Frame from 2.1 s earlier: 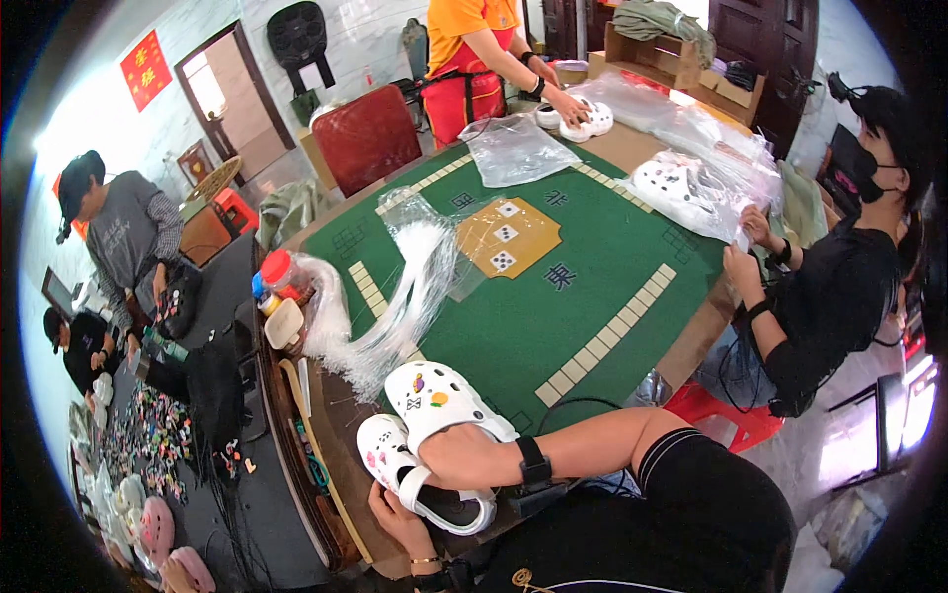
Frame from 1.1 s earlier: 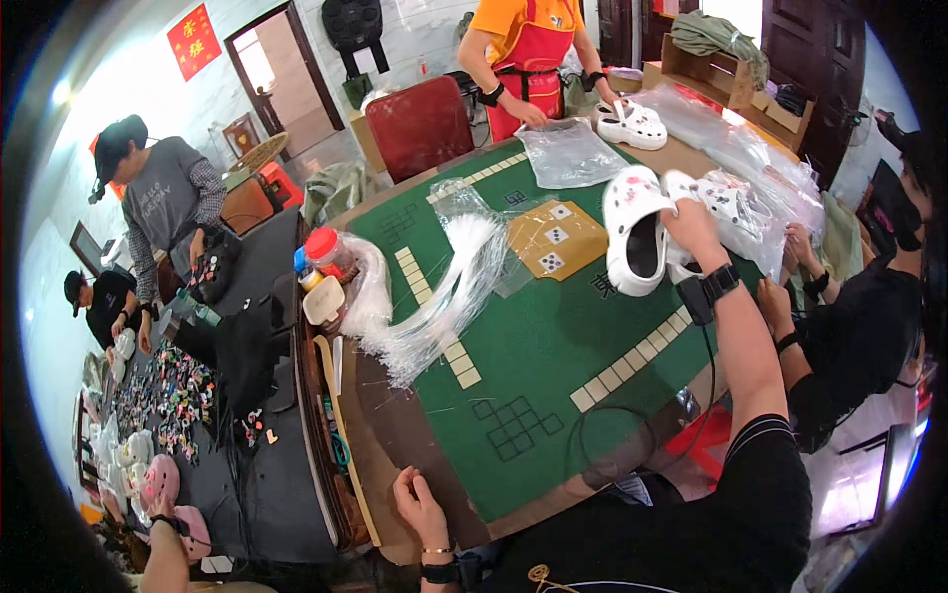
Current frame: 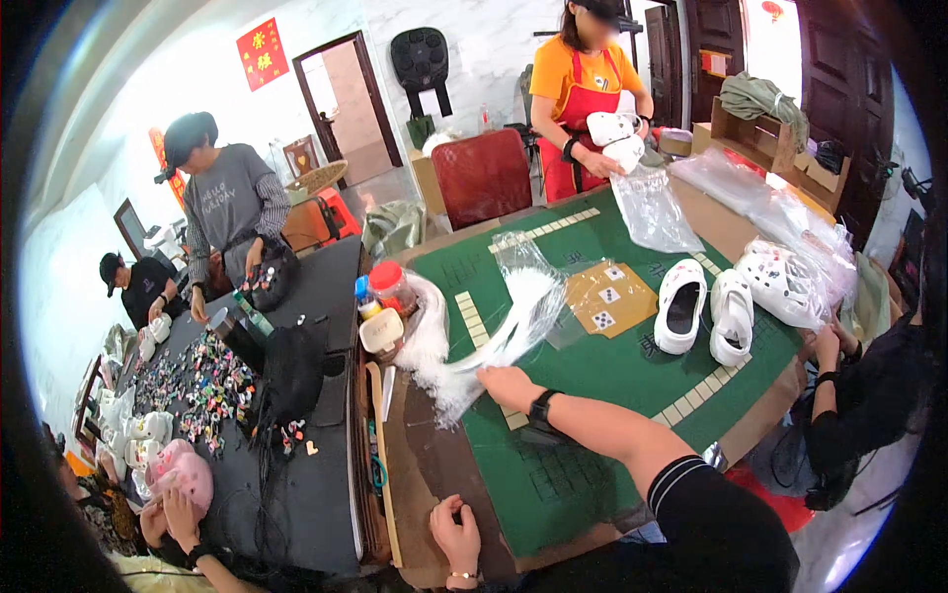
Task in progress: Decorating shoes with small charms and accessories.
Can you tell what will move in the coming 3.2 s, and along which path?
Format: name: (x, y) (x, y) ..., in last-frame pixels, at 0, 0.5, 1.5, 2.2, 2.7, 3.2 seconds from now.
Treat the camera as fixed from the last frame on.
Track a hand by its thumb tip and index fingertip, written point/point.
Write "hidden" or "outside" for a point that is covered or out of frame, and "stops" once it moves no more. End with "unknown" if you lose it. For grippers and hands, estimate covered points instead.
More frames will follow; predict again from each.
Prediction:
pink clog with butterfly and flower charms: hidden hidden hidden (260, 453) (260, 453) (462, 428)
left hand: (466, 507)/(459, 499) (471, 484)/(464, 469) (460, 536)/(460, 534) (473, 569)/(469, 567) (463, 531)/(458, 522) (432, 382)/(441, 350)
right hand: (493, 382)/(483, 372) (530, 373)/(527, 366) (512, 377)/(510, 367) (512, 359)/(514, 358) (551, 370)/(553, 369) (552, 371)/(553, 371)

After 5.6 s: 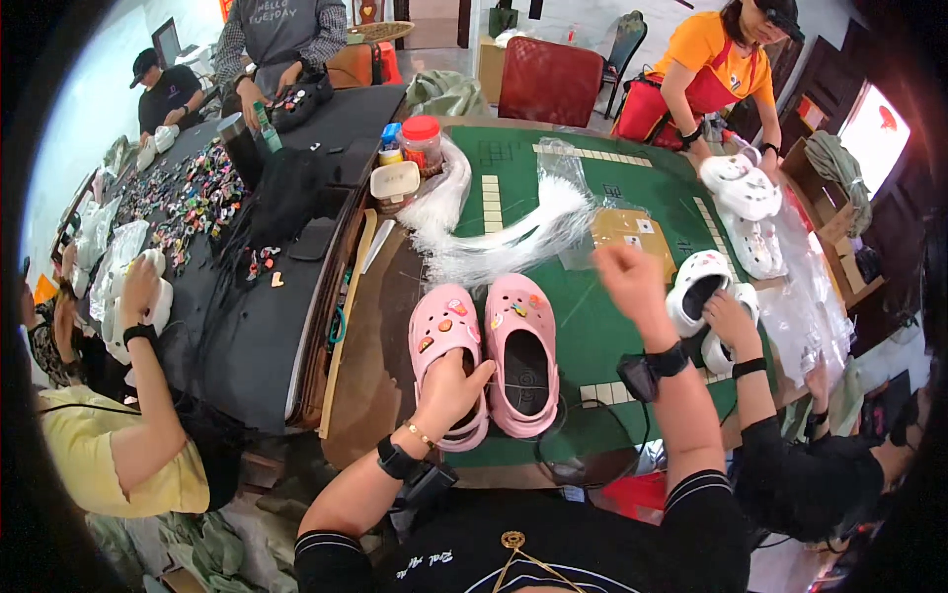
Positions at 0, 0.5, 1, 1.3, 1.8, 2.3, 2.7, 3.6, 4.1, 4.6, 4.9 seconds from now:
pink clog with food charms: (447, 356) (452, 363) (450, 360) (452, 376) (451, 361) stops
pink clog with butterfly and flower charms: (521, 353) (521, 353) (522, 351) (522, 374) (524, 354) stops
white translucent bag: hidden hidden (98, 228) (98, 228) (98, 228) (587, 267) (789, 239) (737, 292) stops
thin clear plastic tie: (581, 311) (596, 308) (586, 318) (580, 323) (569, 332) hidden hidden (606, 328) (494, 455) (485, 501) (489, 497)
left hand: (489, 365)/(466, 364) (445, 370)/(442, 358) (453, 438)/(452, 423) (448, 390)/(443, 373) (443, 392)/(436, 359) (413, 557)/(450, 458) unknown
right hand: (591, 274)/(591, 273) (622, 276)/(612, 275) (529, 406)/(528, 404) (535, 359)/(533, 358) (590, 311)/(585, 307) (562, 308)/(564, 308) (736, 266)/(738, 262) (569, 390)/(568, 385) (533, 462)/(531, 457) (531, 489)/(533, 482) (533, 482)/(534, 477)

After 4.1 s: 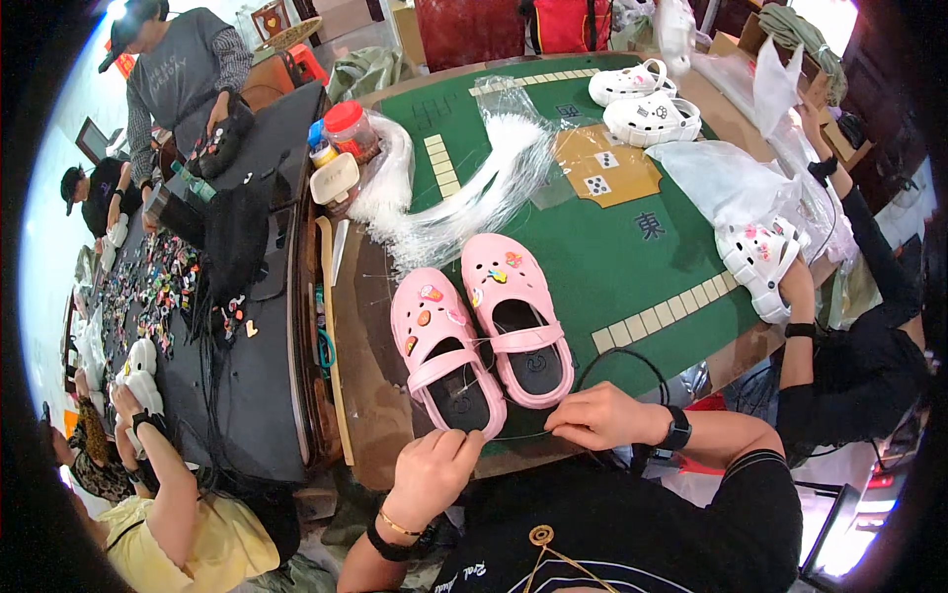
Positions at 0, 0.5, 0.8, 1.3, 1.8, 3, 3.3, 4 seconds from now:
thin clear plastic tie: (515, 437) (522, 485) (525, 480) (526, 469) (491, 391) (477, 295) (495, 281) (490, 286)
left hand: (469, 454)/(477, 439) (472, 493)/(482, 479) (471, 488)/(483, 474) (471, 468)/(479, 457) (445, 413)/(448, 400) (395, 305)/(406, 294) (432, 300)/(439, 290) (436, 305)/(444, 294)
right hand: (559, 433)/(556, 428) (567, 458)/(567, 450) (567, 450)/(566, 444) (568, 454)/(569, 449) (544, 388)/(539, 381) (542, 266)/(541, 256) (535, 265)/(536, 258) (540, 272)/(533, 271)

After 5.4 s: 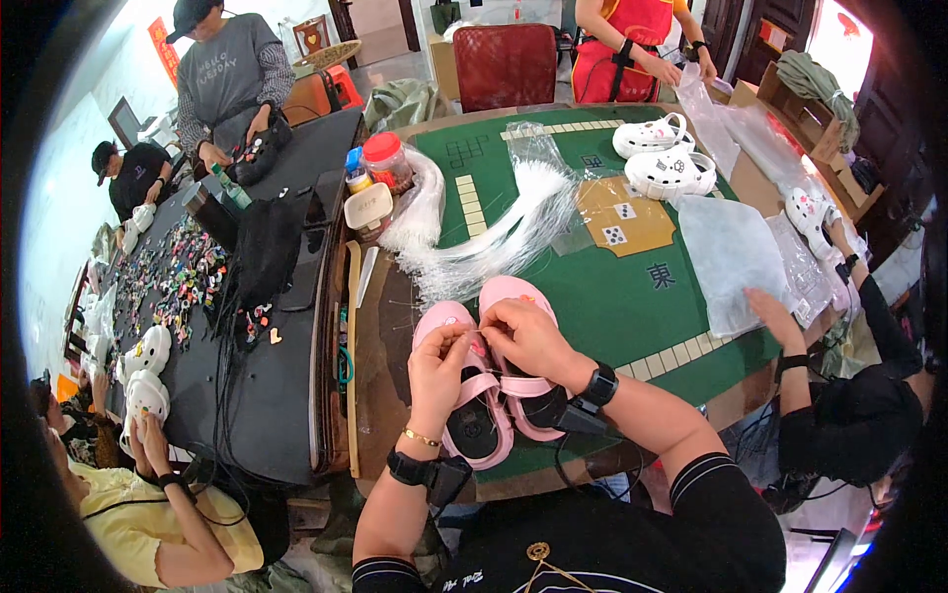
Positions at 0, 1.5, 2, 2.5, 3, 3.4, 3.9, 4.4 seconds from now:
pink clog with food charms: (465, 385) (465, 385) (465, 385) (465, 385) (465, 385) (465, 385) (457, 381) (503, 374)
pink clog with butterfly and flower charms: (526, 363) (526, 363) (526, 363) (526, 363) (526, 363) (526, 363) (521, 345) (557, 330)
thin clear plastic tie: (476, 332) (471, 333) (485, 333) (493, 330) (496, 323) hidden hidden hidden
left hand: (466, 338)/(467, 328) (465, 341)/(462, 339) (481, 335)/(476, 330) (486, 333)/(483, 331) (492, 331)/(490, 331) (410, 357)/(409, 350) (431, 416)/(426, 409) (420, 415)/(418, 413)
right hand: (486, 333)/(490, 330) (480, 338)/(480, 331) (494, 332)/(496, 328) (503, 326)/(504, 325) (505, 329)/(504, 324) (570, 327)/(563, 322) (495, 416)/(521, 375) (544, 359)/(552, 347)

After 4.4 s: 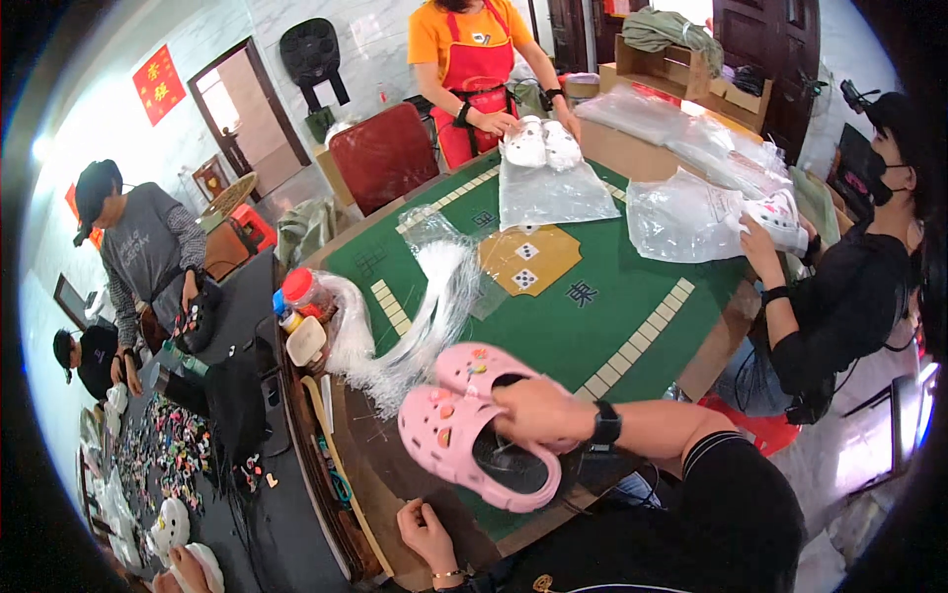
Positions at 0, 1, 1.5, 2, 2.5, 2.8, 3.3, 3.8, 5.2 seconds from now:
pink clog with food charms: (471, 445) (596, 258) (596, 253) (570, 328) (480, 454) (480, 454) (473, 444) (456, 454) (480, 446)
pink clog with butterfly and flower charms: (501, 388) (628, 226) (624, 217) (599, 287) (536, 410) (535, 408) (537, 403) (522, 408) (538, 402)
teal-handled scissors: (339, 483) (339, 483) (339, 483) (339, 483) (339, 483) (339, 483) (339, 483) (339, 483) (368, 466)
left hand: (424, 505)/(421, 503) (432, 503)/(428, 501) (431, 502)/(427, 499) (434, 503)/(431, 500) (427, 507)/(425, 503) (495, 510)/(479, 493) (546, 488)/(544, 447) (541, 471)/(535, 434) (365, 484)/(363, 490)
right hand: (498, 418)/(502, 405) (629, 242)/(634, 232) (626, 238)/(636, 230) (597, 305)/(614, 302) (533, 419)/(538, 410) (543, 400)/(543, 391) (555, 457)/(540, 441) (561, 425)/(552, 421) (528, 427)/(523, 422)

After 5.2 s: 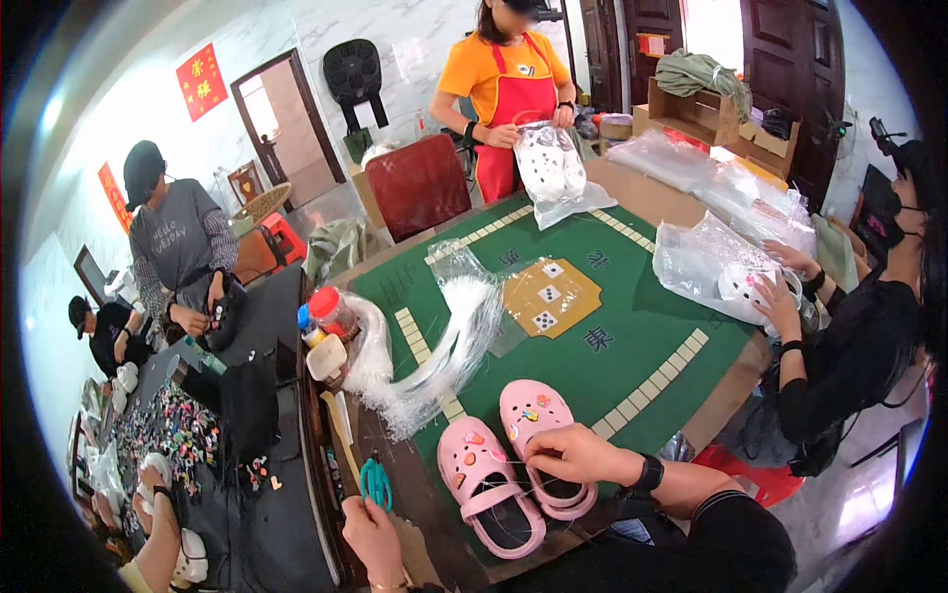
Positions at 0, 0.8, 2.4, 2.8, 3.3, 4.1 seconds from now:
teal-handled scissors: (373, 483) (574, 456) (620, 541) (584, 542) (607, 496) (627, 421)
left hand: (369, 500)/(366, 505) (562, 505)/(551, 499) (518, 531)/(516, 530) (525, 541)/(517, 537) (496, 539)/(492, 540) (440, 569)/(422, 557)
right hand: (533, 464)/(529, 459) (571, 489)/(555, 462) (640, 568)/(606, 546) (593, 572)/(562, 549) (619, 507)/(596, 509) (621, 440)/(636, 416)

